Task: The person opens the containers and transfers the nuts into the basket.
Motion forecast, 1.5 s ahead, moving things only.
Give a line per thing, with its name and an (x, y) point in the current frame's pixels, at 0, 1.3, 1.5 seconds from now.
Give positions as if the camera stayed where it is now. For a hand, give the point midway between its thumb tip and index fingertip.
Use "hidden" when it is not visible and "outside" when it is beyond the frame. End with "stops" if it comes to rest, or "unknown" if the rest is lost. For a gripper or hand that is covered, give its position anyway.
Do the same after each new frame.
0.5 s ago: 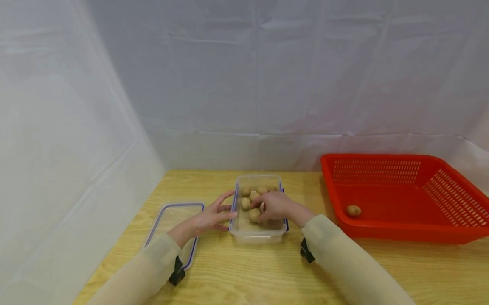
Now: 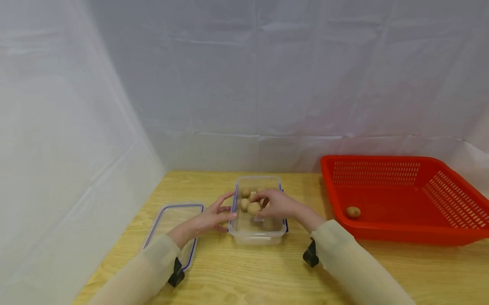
small tan potato: (254, 208) (307, 182) (323, 181)
right hand: (247, 208) (297, 183) (313, 181)

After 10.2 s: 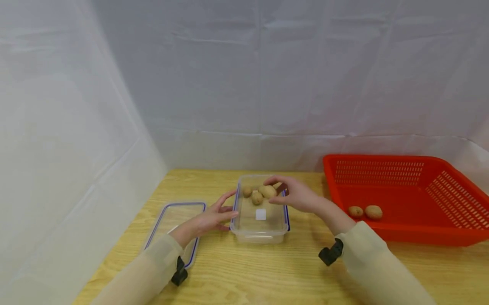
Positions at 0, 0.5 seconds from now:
small tan potato: (269, 192) (298, 187)
right hand: (260, 192) (287, 187)

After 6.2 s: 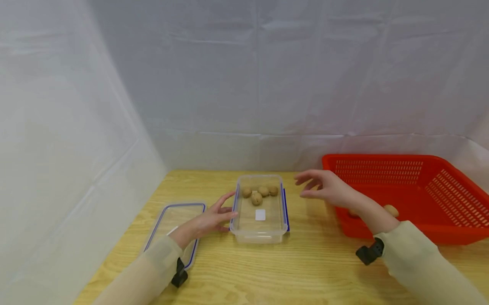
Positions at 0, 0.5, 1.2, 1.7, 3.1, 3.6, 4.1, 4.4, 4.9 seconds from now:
small tan potato: (257, 198) (257, 198) (257, 198) (255, 200) (255, 211) (256, 210) (255, 204) (257, 200) (280, 193)
right hand: (290, 187) (271, 192) (251, 193) (247, 196) (247, 210) (247, 209) (248, 203) (250, 199) (271, 193)

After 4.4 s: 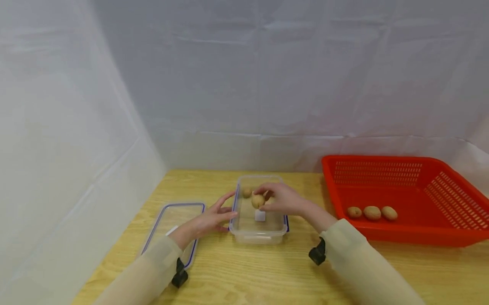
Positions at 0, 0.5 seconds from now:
small tan potato: (258, 201) (280, 194)
right hand: (250, 200) (272, 194)

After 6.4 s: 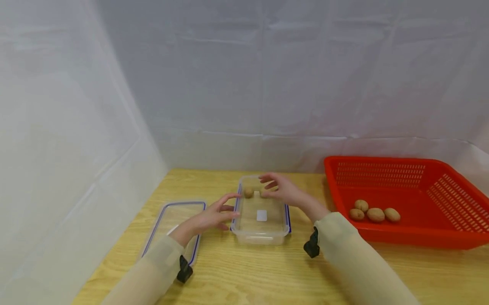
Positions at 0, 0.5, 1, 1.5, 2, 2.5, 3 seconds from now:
small tan potato: (248, 192) (248, 192) (248, 192) (248, 194) (250, 202) stops
right hand: (253, 185) (245, 188) (242, 190) (241, 193) (242, 200) stops

